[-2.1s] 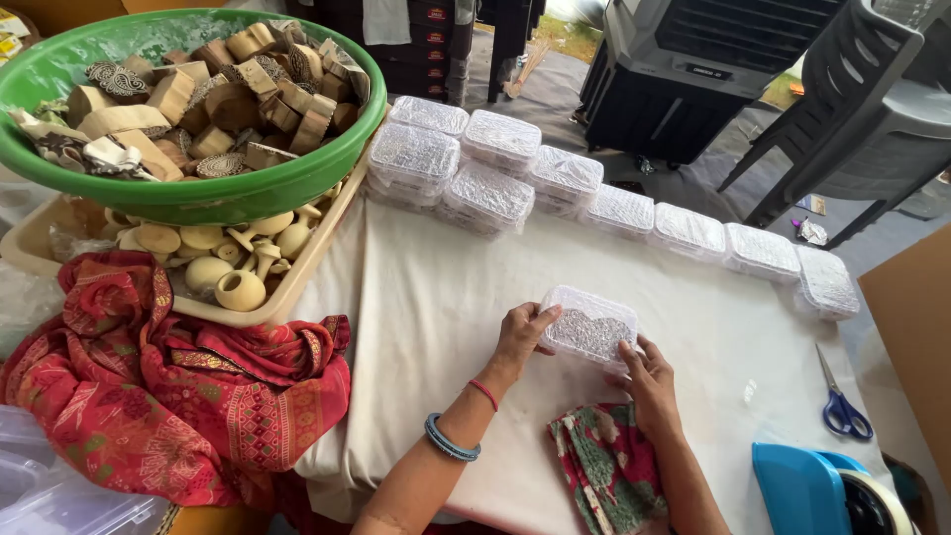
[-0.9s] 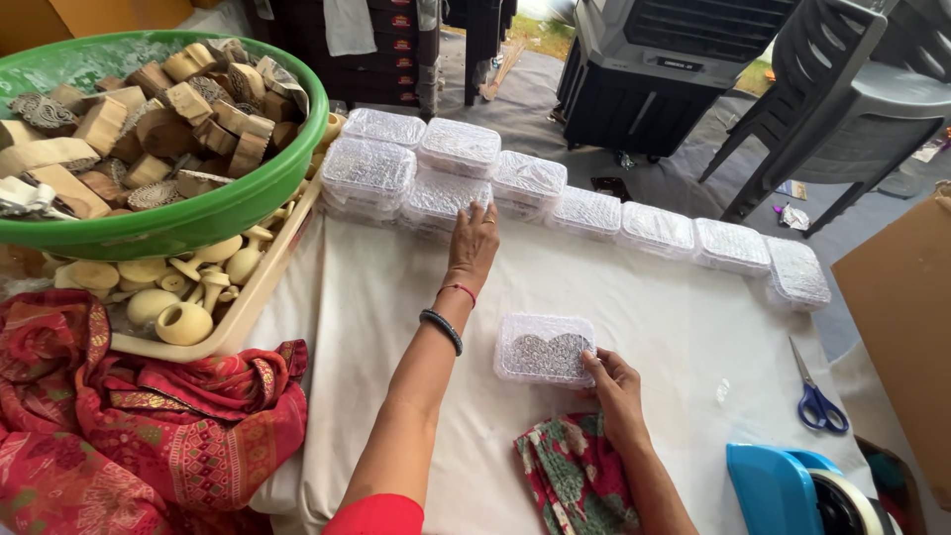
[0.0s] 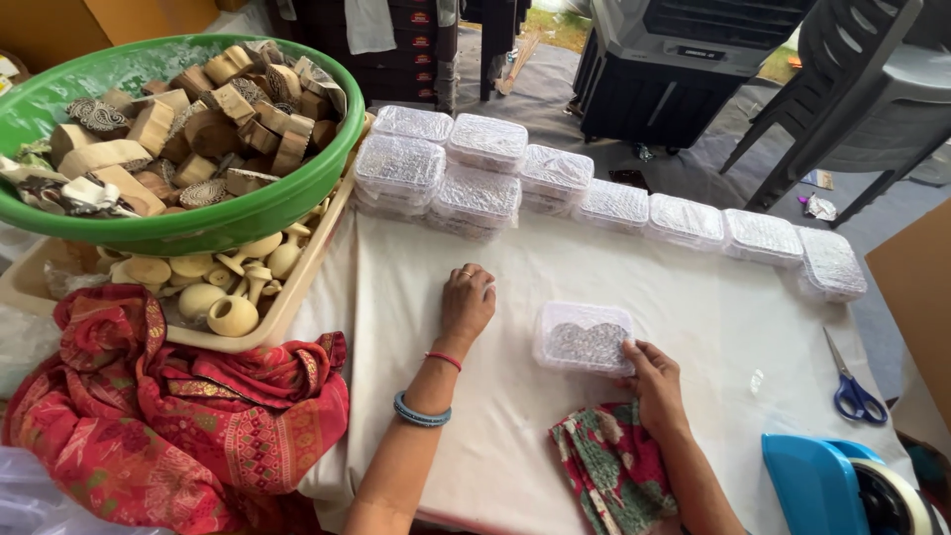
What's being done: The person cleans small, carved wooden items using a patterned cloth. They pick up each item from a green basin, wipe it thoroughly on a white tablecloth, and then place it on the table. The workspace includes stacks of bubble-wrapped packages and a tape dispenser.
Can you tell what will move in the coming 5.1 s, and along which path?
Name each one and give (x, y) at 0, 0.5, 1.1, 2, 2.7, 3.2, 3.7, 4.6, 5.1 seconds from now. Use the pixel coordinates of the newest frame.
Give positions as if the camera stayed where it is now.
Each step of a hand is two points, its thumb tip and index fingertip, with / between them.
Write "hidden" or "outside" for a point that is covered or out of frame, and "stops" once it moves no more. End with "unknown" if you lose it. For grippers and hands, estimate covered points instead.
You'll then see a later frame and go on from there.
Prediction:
clear plastic box with bubble wrap: (585, 339) (572, 239) (564, 233) (546, 224) (553, 228) stops
red and green patterned cloth: (609, 465) (609, 465) (609, 465) (609, 465) (609, 465) (614, 469) (601, 369) stops
left hand: (491, 288)/(490, 282) (499, 288)/(498, 280) (500, 290)/(499, 282) (501, 291)/(501, 282) (498, 289)/(498, 280) (501, 297)/(501, 284) (503, 300)/(504, 285) (258, 122)/(231, 95) (319, 156)/(316, 112)
right hand: (628, 343)/(617, 342) (605, 246)/(600, 253) (598, 231)/(598, 238) (541, 252)/(557, 217) (554, 286)/(569, 254) (598, 492)/(592, 439) (601, 321)/(609, 321) stops

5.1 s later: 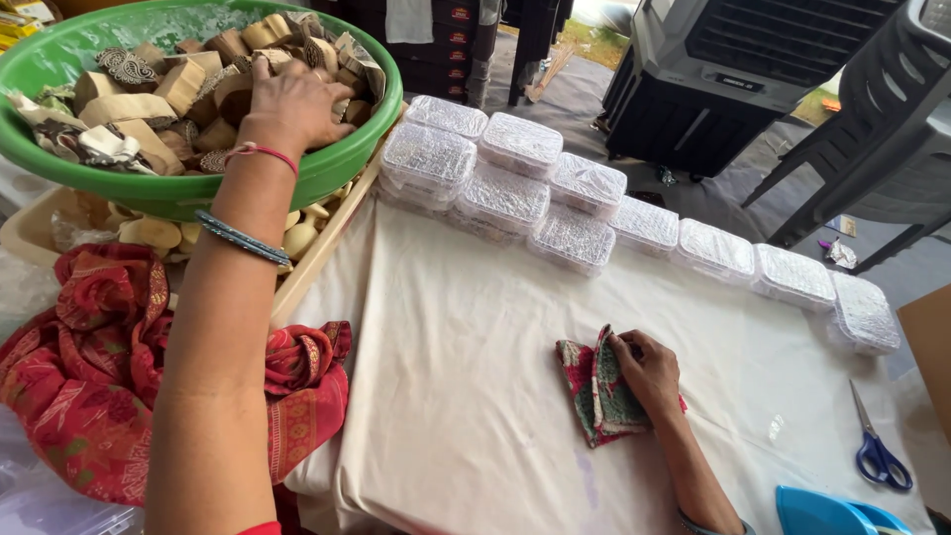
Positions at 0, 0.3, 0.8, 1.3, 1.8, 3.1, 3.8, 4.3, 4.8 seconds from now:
red and green patterned cloth: (606, 386) (605, 386) (604, 382) (594, 382) (682, 368) (624, 378) (627, 383) (621, 388) (624, 391)
carved wooden printing block: hidden (312, 95) (297, 69) (427, 155) (615, 347) stops
left hand: (342, 133)/(345, 88) (307, 94)/(315, 72) (273, 41)/(275, 24) (415, 125)/(425, 112) (623, 322)/(630, 305) (612, 376)/(627, 300) (616, 388)/(630, 304) (614, 382)/(628, 302) (612, 393)/(625, 302)
right hand: (614, 339)/(618, 339) (614, 339)/(619, 338) (614, 337)/(620, 336) (572, 375)/(593, 331) (709, 361)/(731, 342) (615, 386)/(613, 364) (626, 385)/(615, 363) (623, 396)/(610, 371) (618, 392)/(606, 369)

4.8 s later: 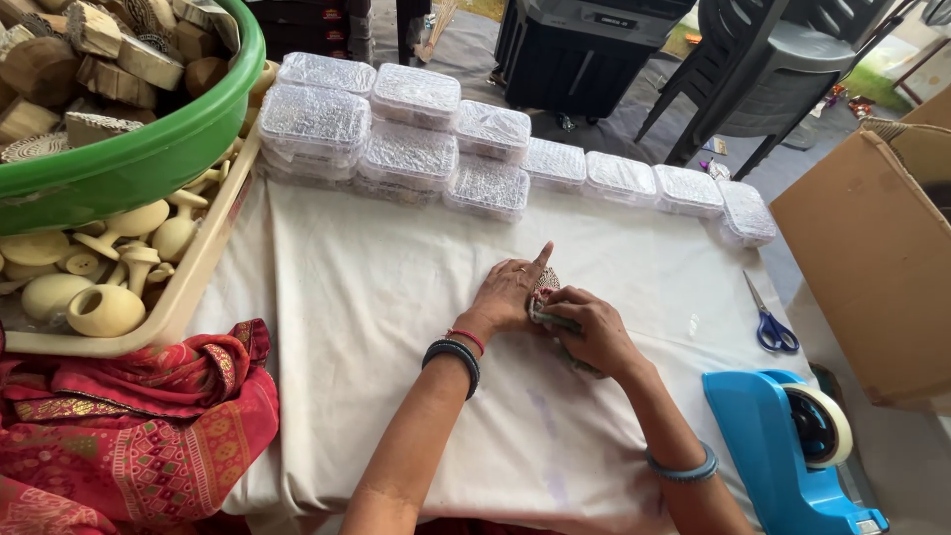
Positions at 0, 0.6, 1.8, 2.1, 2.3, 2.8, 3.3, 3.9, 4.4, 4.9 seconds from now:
red and green patterned cloth: (560, 327) (550, 320) (554, 307) (554, 306) (557, 319) (557, 319) (556, 306) stops
right hand: (555, 326)/(541, 306) (556, 323)/(538, 304) (560, 306)/(544, 286) (563, 305)/(548, 282) (554, 321)/(540, 299) (564, 312)/(545, 290) (570, 303)/(550, 279) (571, 300)/(551, 279) (569, 290)/(555, 266) (571, 298)/(550, 273)

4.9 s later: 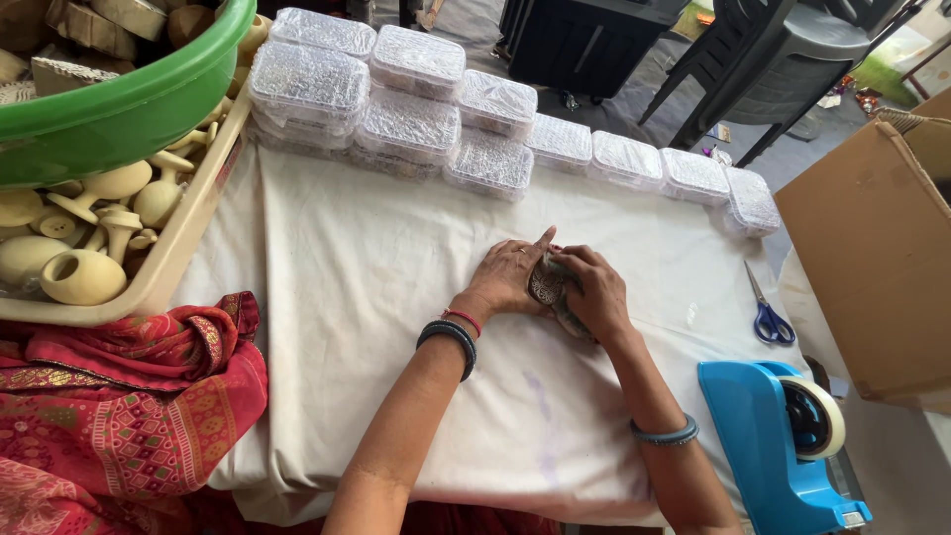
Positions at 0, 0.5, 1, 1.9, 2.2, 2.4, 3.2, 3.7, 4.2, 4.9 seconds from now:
red and green patterned cloth: (562, 294) (562, 317) (562, 315) (566, 294) (563, 317) (563, 294) (587, 295) (568, 312) stops
carved wooden printing block: (545, 278) (543, 273) (542, 272) (546, 279) (545, 274) (546, 281) (547, 266) (548, 254) (538, 252) (562, 248)
left hand: (552, 319)/(554, 225) (546, 309)/(552, 227) (550, 315)/(553, 228) (551, 316)/(553, 225) (546, 315)/(553, 225) (552, 319)/(554, 226) (563, 310)/(551, 220) (567, 294)/(545, 210) (565, 291)/(538, 207) (551, 245)/(557, 240)
right hand: (572, 286)/(551, 260) (561, 312)/(540, 288) (566, 309)/(544, 286) (574, 280)/(552, 255) (567, 310)/(541, 293) (574, 284)/(552, 258) (588, 265)/(583, 246) (570, 274)/(569, 258) (566, 279)/(564, 257) (581, 258)/(575, 255)

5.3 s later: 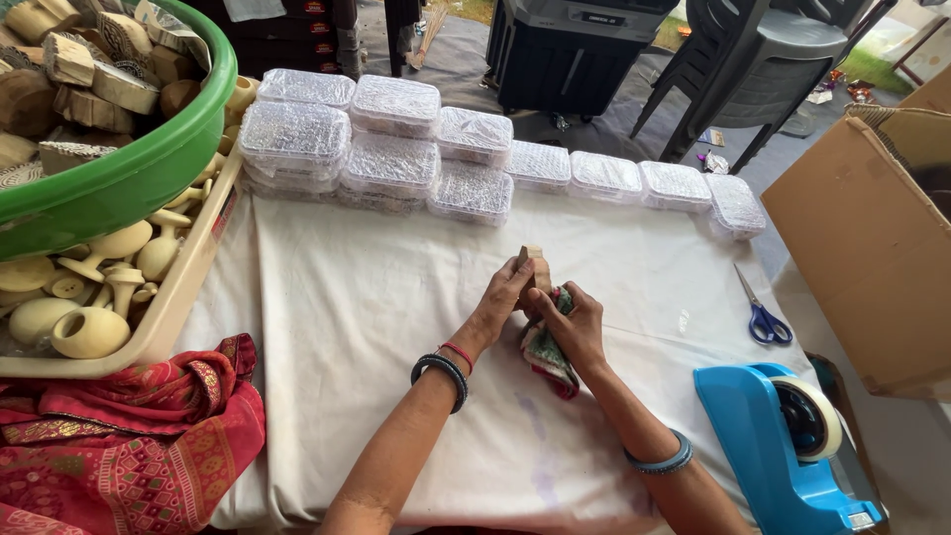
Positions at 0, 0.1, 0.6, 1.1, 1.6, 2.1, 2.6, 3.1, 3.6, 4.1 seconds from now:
red and green patterned cloth: (548, 345) (548, 345) (532, 329) (547, 328) (526, 340) (561, 330) (566, 328) (530, 334) (535, 328) (540, 333)
carved wooden printing block: (533, 275) (532, 277) (520, 278) (526, 295) (513, 274) (535, 299) (540, 298) (526, 279) (523, 292) (523, 287)
left hand: (530, 260)/(543, 263) (525, 257)/(537, 263) (509, 256)/(526, 262) (522, 264)/(540, 269) (497, 256)/(512, 261) (533, 266)/(550, 278) (536, 267)/(552, 285) (514, 261)/(532, 268) (513, 254)/(542, 274) (511, 253)/(538, 267)
right hand: (532, 294)/(552, 310) (536, 292)/(551, 308) (525, 304)/(526, 270) (543, 295)/(536, 271) (514, 333)/(503, 308) (557, 282)/(552, 267) (568, 277)/(570, 279) (530, 323)/(519, 292) (534, 306)/(532, 274) (537, 295)/(543, 286)

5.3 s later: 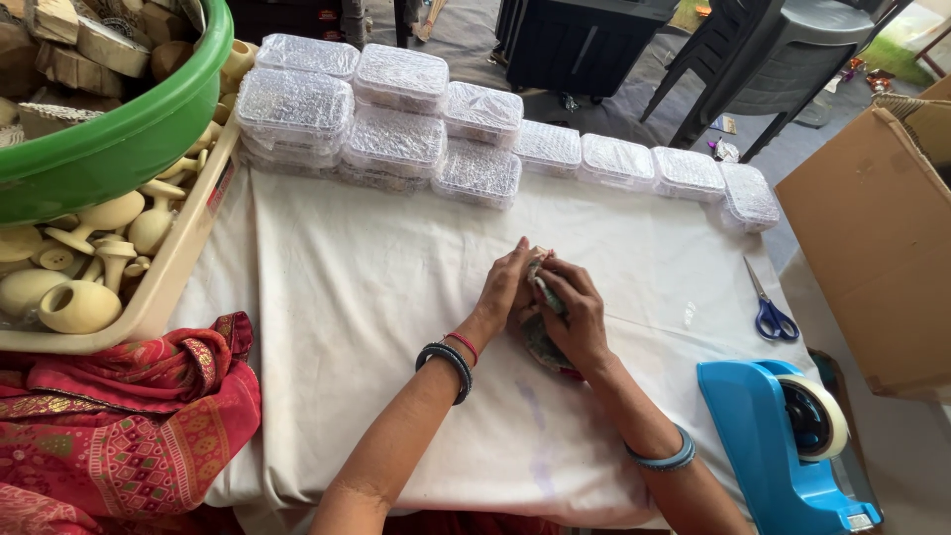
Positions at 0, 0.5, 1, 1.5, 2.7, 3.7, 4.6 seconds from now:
red and green patterned cloth: (544, 322) (545, 321) (530, 322) (525, 319) (522, 321) (544, 318) (576, 308)
left hand: (522, 238)/(550, 252) (524, 238)/(551, 256) (516, 237)/(546, 258) (505, 233)/(534, 255) (503, 234)/(529, 256) (538, 247)/(559, 257) (528, 245)/(548, 269)
right hand: (544, 295)/(540, 268) (544, 297)/(538, 273) (537, 303)/(531, 277) (530, 313)/(520, 283) (517, 320)/(512, 293) (551, 289)/(550, 258) (591, 260)/(589, 267)

